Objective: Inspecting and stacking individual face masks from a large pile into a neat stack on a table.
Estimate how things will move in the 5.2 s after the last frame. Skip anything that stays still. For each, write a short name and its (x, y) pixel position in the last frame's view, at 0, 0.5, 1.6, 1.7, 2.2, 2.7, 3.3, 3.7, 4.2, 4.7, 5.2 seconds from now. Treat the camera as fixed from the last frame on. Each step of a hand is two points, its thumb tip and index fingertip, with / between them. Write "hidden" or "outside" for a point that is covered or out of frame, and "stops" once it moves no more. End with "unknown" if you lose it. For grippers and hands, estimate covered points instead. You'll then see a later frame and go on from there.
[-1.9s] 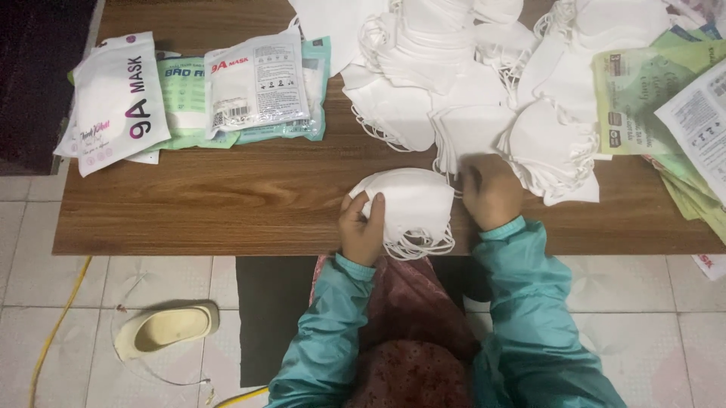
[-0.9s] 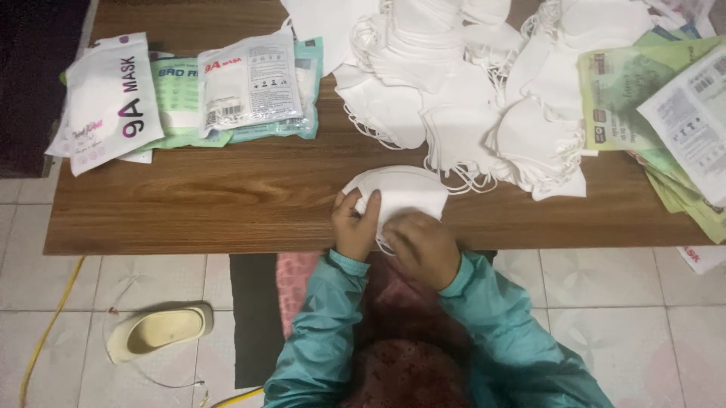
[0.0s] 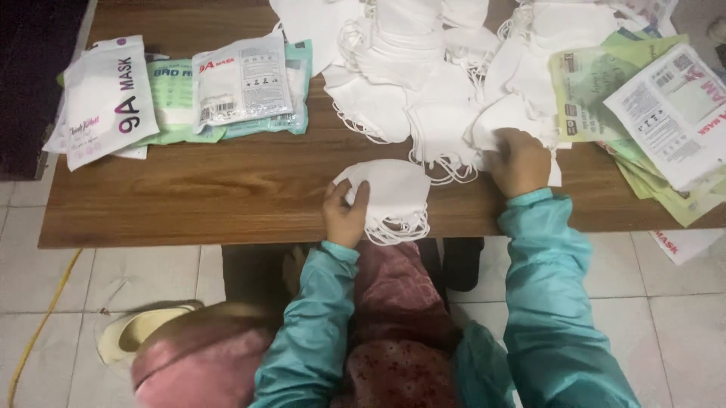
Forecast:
stack of white face masks: (386, 196) (386, 200) (373, 169) (374, 166) (370, 169) (370, 169) (365, 174) (420, 142) (453, 121) (460, 127) (460, 127)
bunch of white face masks: (507, 125) (498, 130) (455, 148) (453, 145) (461, 130) (474, 107) (474, 107) hidden hidden hidden hidden
stack of folded white masks: hidden hidden hidden hidden (434, 126) (387, 134) (338, 89) (336, 88) (351, 103) (374, 118) (382, 127)
left hand: (364, 183)/(362, 180) (361, 182)/(359, 178) (369, 141)/(358, 135) (367, 138)/(358, 133) (362, 117)/(362, 119) (370, 112)/(369, 113) (303, 78)/(307, 75) (296, 78)/(301, 74) (312, 88)/(316, 86) (347, 101)/(347, 69) (353, 109)/(366, 98)
right hand: (492, 157)/(496, 134) (476, 157)/(490, 143) (454, 148)/(452, 127) (454, 137)/(454, 120) (448, 105)/(446, 93) (405, 117)/(403, 112) (365, 179)/(386, 130) (429, 145)/(431, 105) (471, 92)/(467, 77) (469, 99)/(479, 72) (468, 118)/(492, 84)

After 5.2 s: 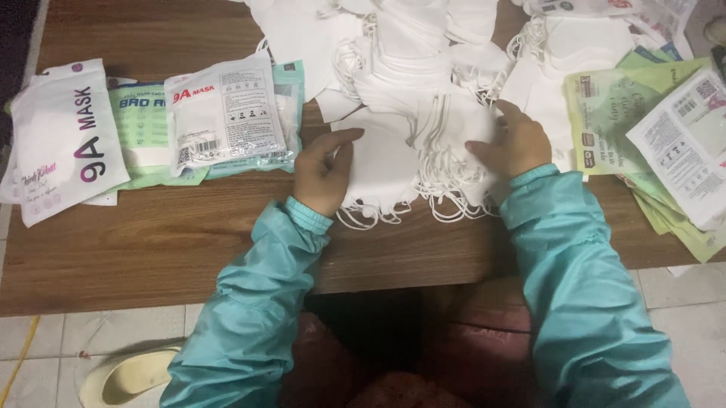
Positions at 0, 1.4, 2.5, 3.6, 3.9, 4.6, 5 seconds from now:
stack of folded white masks: (380, 167) (384, 173) (381, 173) (389, 176) (386, 176) (373, 180) (377, 186)
white face mask: hidden (467, 137) (449, 163) (391, 169) (388, 169) hidden hidden
white face mask: hidden hidden hidden hidden (466, 140) (422, 169) (399, 179)
left hand: (346, 145)/(361, 132) (360, 143)/(362, 138) (360, 146)/(362, 142) (364, 144)/(368, 144) (359, 145)/(364, 144) (362, 144)/(366, 141) (369, 146)/(372, 144)
right hand: (474, 146)/(501, 106) (474, 137)/(497, 104) (470, 138)/(465, 129) (468, 115)/(472, 106) (467, 137)/(493, 102) (436, 145)/(437, 130) (412, 158)/(409, 143)

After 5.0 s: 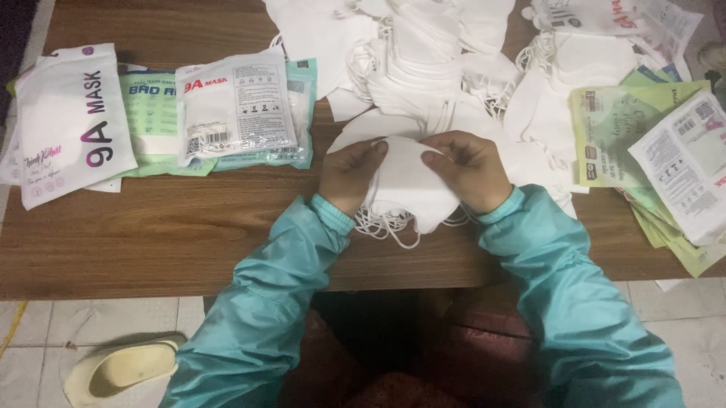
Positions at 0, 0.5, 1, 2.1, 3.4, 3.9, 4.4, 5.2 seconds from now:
stack of folded white masks: (388, 185) (388, 176) (382, 162) (392, 169) (382, 163) (379, 167) (376, 196) (366, 165)
white face mask: (411, 179) (397, 159) (382, 148) hidden hidden hidden hidden hidden
white face mask: hidden hidden (490, 112) (398, 154) (384, 149) hidden hidden hidden
white face mask: hidden hidden hidden hidden (468, 150) (462, 160) (427, 189) (364, 150)
left hand: (384, 145)/(385, 143) (352, 130)/(357, 126) (332, 125)/(340, 122) (358, 130)/(363, 126) (354, 142)/(363, 129) (354, 143)/(362, 130) (396, 158)/(399, 145) (342, 129)/(345, 122)
right hand: (425, 159)/(423, 144) (438, 184)/(427, 145) (512, 122)/(511, 100) (431, 167)/(423, 149) (501, 141)/(487, 130) (492, 148)/(490, 134) (442, 167)/(433, 155) (488, 147)/(486, 134)

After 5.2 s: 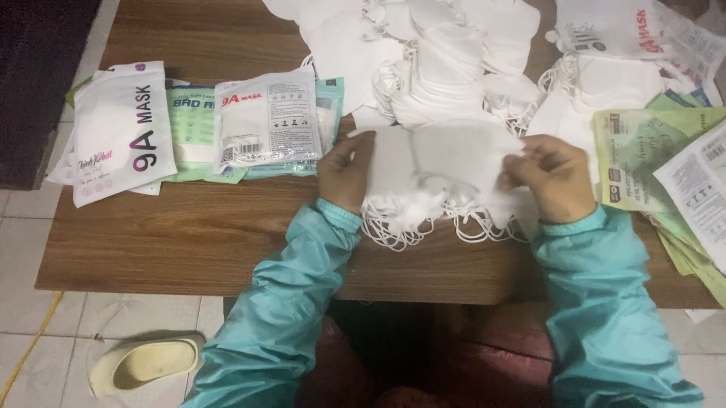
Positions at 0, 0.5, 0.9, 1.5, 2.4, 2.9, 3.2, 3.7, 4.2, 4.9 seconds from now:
stack of folded white masks: (389, 176) (419, 206) (416, 195) (422, 209) (368, 166) (349, 157) (366, 163) (394, 181) (398, 192) (352, 132)
white face mask: (465, 159) (424, 173) (427, 179) (431, 199) (369, 163) hidden hidden hidden hidden hidden
white face mask: hidden hidden hidden hidden hidden (491, 161) (510, 148) (438, 163) (430, 185) (355, 125)
small stack of white masks: hidden hidden hidden hidden (409, 203) (409, 203) (409, 203) hidden hidden (394, 197)
left hand: (367, 140)/(371, 134) (445, 183)/(424, 154) (411, 159)/(411, 154) (418, 168)/(419, 168) (338, 154)/(335, 115) (310, 147)/(313, 129) (335, 155)/(336, 137) (380, 142)/(390, 148) (381, 155)/(390, 155) (303, 124)/(307, 121)
right hand: (511, 163)/(509, 150) (439, 189)/(438, 169) (464, 178)/(469, 139) (441, 182)/(450, 161) (489, 163)/(512, 140) (516, 148)/(517, 138) (552, 135)/(548, 120) (462, 147)/(466, 138) (456, 166)/(455, 158) (396, 207)/(411, 157)

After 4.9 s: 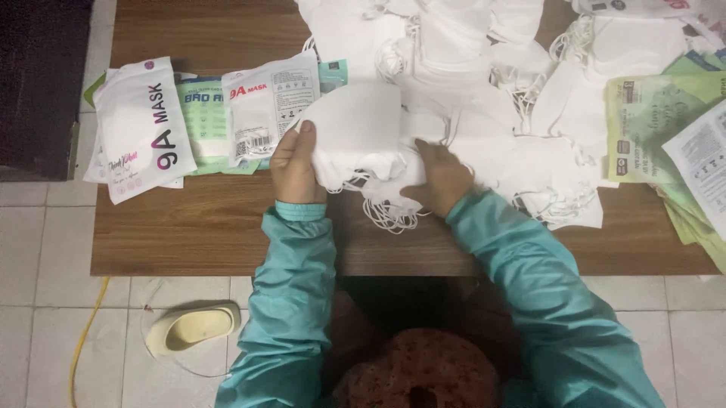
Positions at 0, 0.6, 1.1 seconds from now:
stack of folded white masks: (354, 127) (382, 145) (403, 156)
white face mask: (356, 119) (383, 141) (403, 150)
small stack of white masks: (403, 181) (480, 164) (484, 185)
left hand: (305, 123)/(309, 119) (331, 127)/(334, 124) (369, 139)/(371, 139)
right hand: (405, 193)/(418, 140) (512, 142)/(529, 110) (525, 120)/(523, 116)

